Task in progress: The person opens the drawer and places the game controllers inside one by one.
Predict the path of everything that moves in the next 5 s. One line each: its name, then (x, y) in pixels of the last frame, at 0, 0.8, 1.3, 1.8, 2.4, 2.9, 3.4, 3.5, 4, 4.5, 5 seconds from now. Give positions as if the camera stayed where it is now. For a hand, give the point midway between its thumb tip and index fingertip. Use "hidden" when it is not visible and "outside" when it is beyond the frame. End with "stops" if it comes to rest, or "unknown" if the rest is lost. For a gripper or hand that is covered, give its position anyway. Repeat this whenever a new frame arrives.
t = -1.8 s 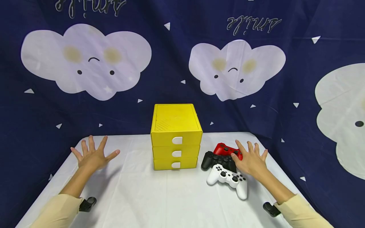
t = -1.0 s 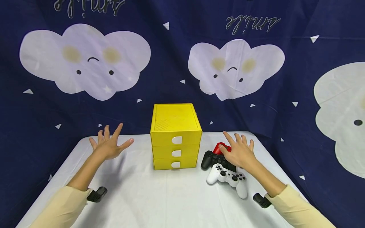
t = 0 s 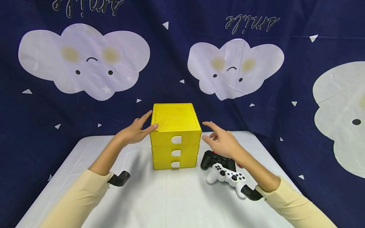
yellow drawer with white handle: (176, 139) (176, 139) (176, 139) (175, 138) (176, 139) (175, 139) (176, 145) (176, 147) (177, 157) (179, 161) (179, 162)
right hand: (204, 130) (186, 139) (182, 139) (180, 139) (180, 139) (180, 141) (181, 147) (183, 149) (185, 159) (186, 165) (186, 164)

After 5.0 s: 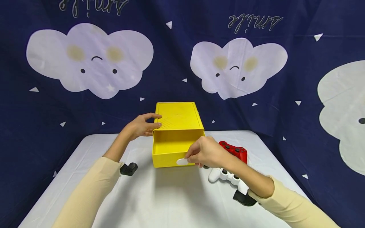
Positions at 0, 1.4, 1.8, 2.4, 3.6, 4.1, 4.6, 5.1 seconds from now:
white game controller: (229, 176) (229, 176) (229, 176) (230, 173) (231, 170) (234, 152) (230, 128) (211, 122)
right hand: (188, 162) (234, 162) (236, 173) (236, 178) (237, 174) (239, 154) (236, 131) (217, 125)

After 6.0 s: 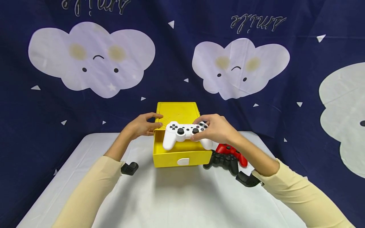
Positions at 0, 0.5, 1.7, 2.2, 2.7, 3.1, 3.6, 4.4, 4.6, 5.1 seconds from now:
yellow drawer with white handle: (182, 159) (182, 159) (182, 159) (182, 159) (182, 159) (182, 159) (182, 159) (183, 159) (182, 158) (182, 151)
white game controller: (188, 132) (184, 136) (182, 143) stops
right hand: (192, 132) (187, 136) (185, 143) (186, 145) (187, 144) (191, 139) (196, 140) (197, 140) (197, 140) (196, 136)

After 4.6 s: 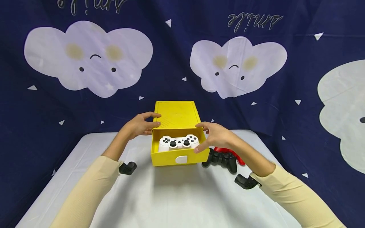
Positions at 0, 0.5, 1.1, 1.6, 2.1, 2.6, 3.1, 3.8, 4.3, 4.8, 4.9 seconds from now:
yellow drawer with white handle: (180, 157) (180, 150) (178, 144) (177, 137) stops
right hand: (195, 138) (194, 135) (194, 133) (194, 131) (194, 130) (194, 130) (189, 137) (181, 150) stops

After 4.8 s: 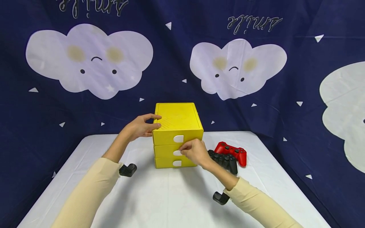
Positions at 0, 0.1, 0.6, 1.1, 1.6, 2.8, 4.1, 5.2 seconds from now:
yellow drawer with white handle: (177, 152) (177, 153) (178, 164) (180, 176) stops
black game controller: (221, 160) (221, 160) (221, 160) (221, 160) (221, 160) (221, 160) (220, 159) (225, 147)
right hand: (181, 152) (181, 153) (183, 166) (186, 178) (188, 178) (224, 150) (224, 160) (228, 148)

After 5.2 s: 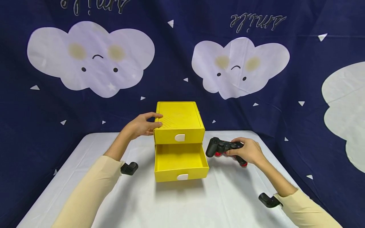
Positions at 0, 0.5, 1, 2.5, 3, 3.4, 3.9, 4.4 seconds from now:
black game controller: (227, 147) (226, 145) (207, 148) (181, 154) (180, 156) stops
right hand: (230, 148) (229, 146) (211, 150) (184, 155) (184, 157) (184, 159) (190, 154) (202, 162)

